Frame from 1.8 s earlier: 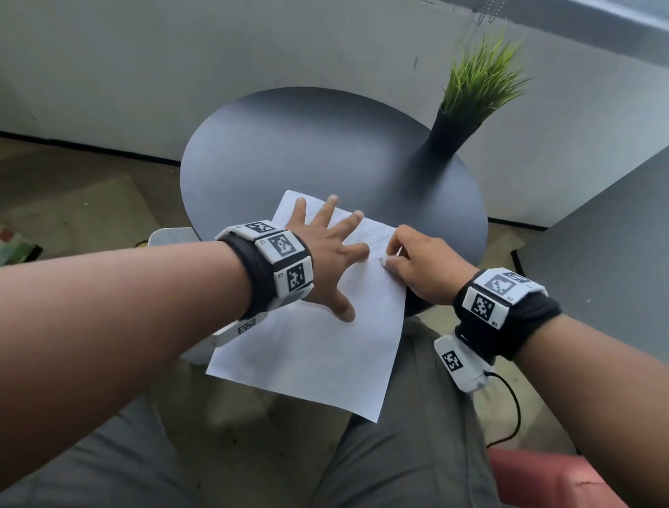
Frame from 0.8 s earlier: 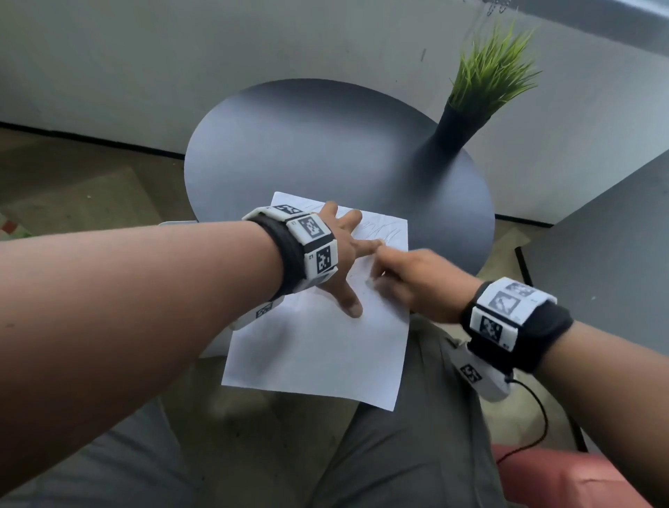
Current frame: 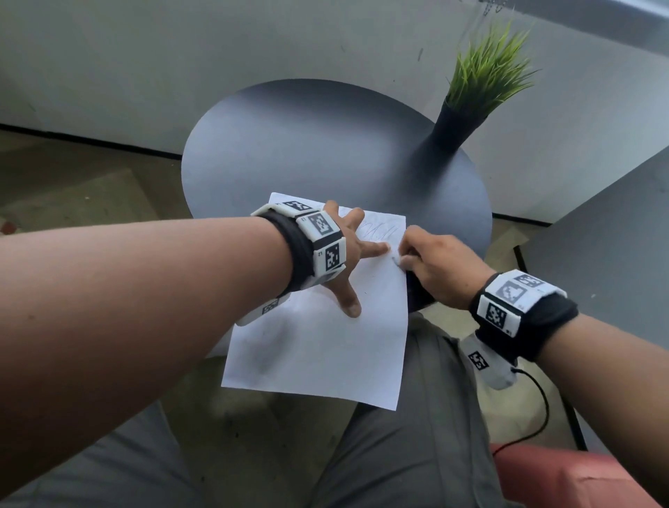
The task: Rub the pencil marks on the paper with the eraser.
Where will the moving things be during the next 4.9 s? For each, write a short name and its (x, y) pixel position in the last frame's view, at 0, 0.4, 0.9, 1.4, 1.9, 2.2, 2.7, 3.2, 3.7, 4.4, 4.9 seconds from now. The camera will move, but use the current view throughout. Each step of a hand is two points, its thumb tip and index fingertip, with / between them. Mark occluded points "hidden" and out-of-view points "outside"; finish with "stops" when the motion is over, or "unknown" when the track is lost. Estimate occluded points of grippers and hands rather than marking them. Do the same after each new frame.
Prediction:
white sheet of paper with pencil marks: (324, 296) (323, 297) (324, 299) (323, 299) (324, 300) (324, 299) (333, 294) (343, 289) (344, 285) (378, 259) (401, 325)
small white eraser: (396, 260) (386, 265) (358, 278) (385, 246) (355, 280) (350, 285) (364, 268) (322, 261) (357, 252) (357, 265) (358, 249)
left hand: (365, 312)/(393, 239) (361, 315)/(387, 240) (359, 312)/(372, 232) (360, 309)/(370, 229) (360, 311)/(372, 229) (360, 312)/(372, 230) (370, 299)/(359, 232) (291, 268)/(292, 224) (297, 277)/(289, 229) (295, 292)/(296, 250) (316, 288)/(309, 258)
right hand: (401, 257)/(408, 256) (390, 265)/(397, 262) (362, 276)/(365, 274) (390, 245)/(396, 244) (361, 281)/(367, 277) (354, 285)/(360, 279) (364, 267)/(375, 265) (325, 264)/(329, 262) (355, 254)/(361, 251) (352, 260)/(367, 263) (355, 245)/(367, 243)

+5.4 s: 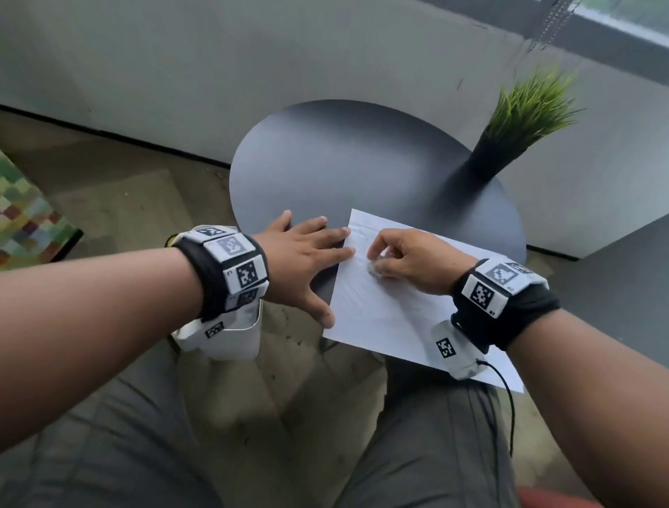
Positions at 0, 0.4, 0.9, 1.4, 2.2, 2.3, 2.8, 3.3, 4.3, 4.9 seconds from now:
small white eraser: (373, 268) (364, 251) (340, 268) (351, 258) (351, 274) (351, 276) (341, 280) (369, 266) (375, 273) (359, 282)
left hand: (338, 320)/(353, 245) (348, 302)/(359, 230) (346, 303)/(366, 232) (348, 303)/(365, 230) (346, 306)/(361, 230) (345, 307)/(361, 231) (343, 311)/(360, 231) (344, 301)/(364, 226) (341, 309)/(365, 233) (338, 311)/(367, 233)
right hand: (373, 265)/(371, 260) (366, 247)/(372, 243) (346, 265)/(344, 260) (358, 253)/(359, 250) (345, 286)/(344, 282) (359, 271)/(359, 268) (349, 279)/(349, 275) (373, 264)/(375, 261) (379, 269)/(384, 267) (365, 279)/(366, 276)

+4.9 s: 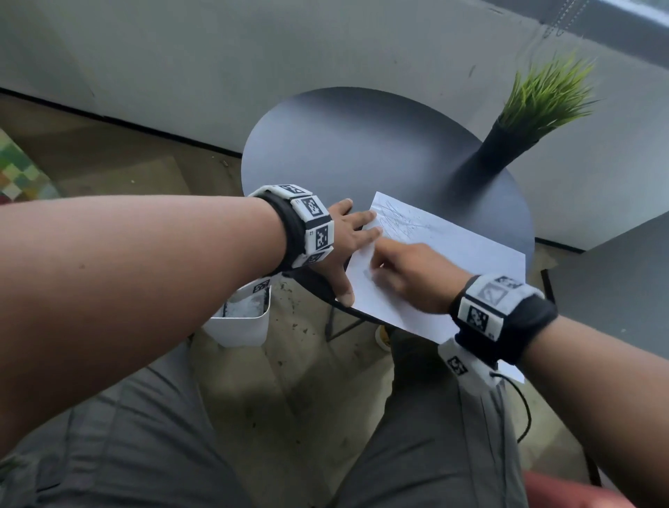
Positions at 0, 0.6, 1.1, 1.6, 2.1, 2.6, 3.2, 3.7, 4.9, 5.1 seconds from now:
white sheet of paper with pencil marks: (435, 283) (435, 284) (438, 292) (436, 310) (433, 313) (435, 318) (433, 318) (434, 321) stops
small white eraser: (370, 273) (356, 282) (406, 254) (365, 266) (383, 242) (364, 270) (394, 243) (394, 248) (378, 281) (404, 255)
left hand: (350, 302)/(378, 225) (349, 302)/(378, 224) (356, 291)/(371, 213) (351, 304)/(383, 221) (352, 305)/(387, 224) (350, 306)/(388, 223) (351, 307)/(387, 221) (371, 301)/(392, 226) (365, 307)/(394, 224) (367, 307)/(395, 226)
right hand: (376, 270)/(378, 267) (363, 286)/(364, 282) (406, 253)/(411, 252) (373, 265)/(370, 260) (386, 239)/(392, 240) (367, 270)/(361, 268) (395, 241)/(401, 239) (396, 246)/(401, 244) (384, 280)/(386, 276) (408, 255)/(414, 254)

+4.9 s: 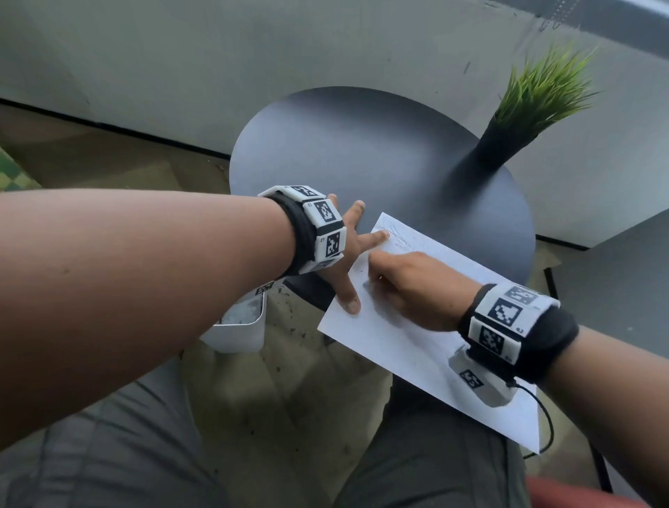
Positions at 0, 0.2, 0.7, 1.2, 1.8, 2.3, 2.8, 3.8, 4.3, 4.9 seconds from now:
white sheet of paper with pencil marks: (434, 325) (434, 327) (434, 326) (432, 328) (431, 330) (431, 333) (429, 333) (438, 335) (431, 348) (338, 334)
small white eraser: (371, 285) (398, 258) (373, 303) (406, 260) (398, 284) (406, 275) (396, 273) (413, 250) (408, 241) (413, 261)
left hand: (359, 312)/(388, 226) (360, 312)/(389, 227) (360, 312)/(390, 226) (356, 310)/(388, 226) (356, 311)/(389, 227) (355, 310)/(382, 235) (363, 322)/(383, 233) (381, 288)/(382, 233) (362, 280)/(389, 212) (387, 317)/(382, 259)
right hand: (377, 283)/(379, 280) (403, 256)/(409, 255) (394, 309)/(390, 306) (410, 260)/(418, 259) (409, 285)/(410, 283) (406, 273)/(415, 274) (400, 272)/(408, 269) (413, 248)/(416, 247) (413, 241)/(417, 241) (413, 260)/(419, 257)

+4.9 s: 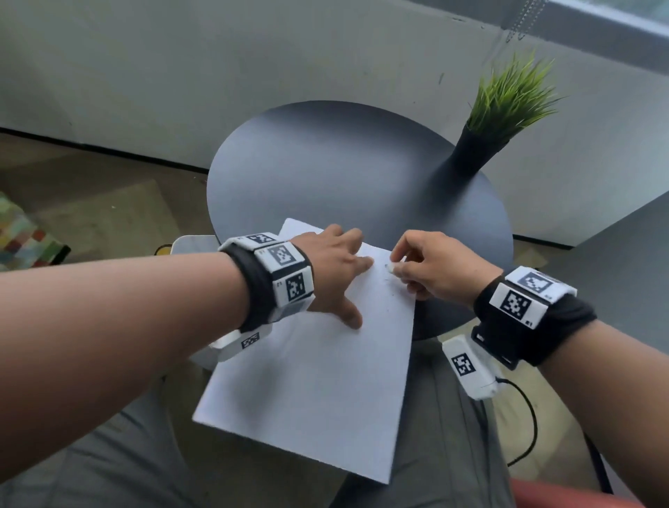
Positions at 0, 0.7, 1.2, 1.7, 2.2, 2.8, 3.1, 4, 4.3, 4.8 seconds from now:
white sheet of paper with pencil marks: (319, 346) (315, 332) stops
small white eraser: (390, 268) (385, 257) (363, 292) (390, 263) (392, 254) (368, 309) (380, 283) (399, 277) (381, 292) (384, 291)
left hand: (366, 326)/(361, 268) (365, 326)/(374, 254) (360, 326)/(372, 258) (359, 325)/(381, 257) (359, 325)/(371, 250) (372, 328)/(375, 262) (372, 325)/(387, 256) (375, 325)/(391, 253) (375, 326)/(389, 253) (375, 327)/(385, 255)
right hand: (390, 267)/(396, 264) (388, 255)/(395, 256) (368, 293)/(377, 291) (394, 261)/(401, 262) (392, 253)/(402, 252) (374, 308)/(380, 309) (386, 283)/(396, 283) (400, 274)/(409, 275) (383, 288)/(393, 287) (385, 285)/(389, 282)

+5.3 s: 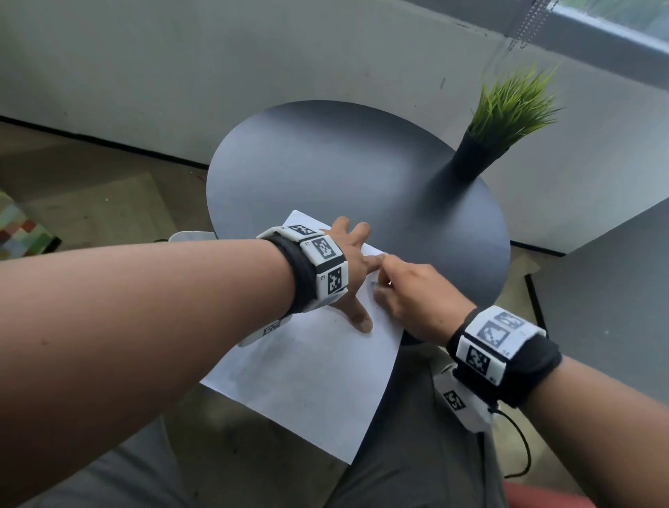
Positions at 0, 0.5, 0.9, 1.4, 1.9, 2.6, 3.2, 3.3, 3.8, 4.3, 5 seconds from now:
small white eraser: (373, 289) (391, 264) (388, 268) (395, 281) (384, 292) (372, 285) (373, 309) (390, 296) (382, 273) (398, 280) (414, 262)
left hand: (372, 329)/(385, 261) (372, 327)/(385, 251) (371, 327)/(384, 252) (373, 326)/(385, 247) (372, 325)/(385, 246) (373, 327)/(381, 257) (372, 327)/(385, 248) (373, 327)/(386, 248) (372, 328)/(382, 256) (373, 326)/(385, 247) (374, 318)/(372, 248)
right hand: (378, 288)/(388, 285) (393, 263)/(400, 265) (389, 267)/(396, 268) (396, 276)/(404, 278) (387, 290)/(396, 290) (377, 284)/(382, 282) (378, 308)/(386, 308) (393, 295)/(403, 295) (384, 276)/(389, 275) (399, 276)/(405, 277) (416, 263)/(423, 264)

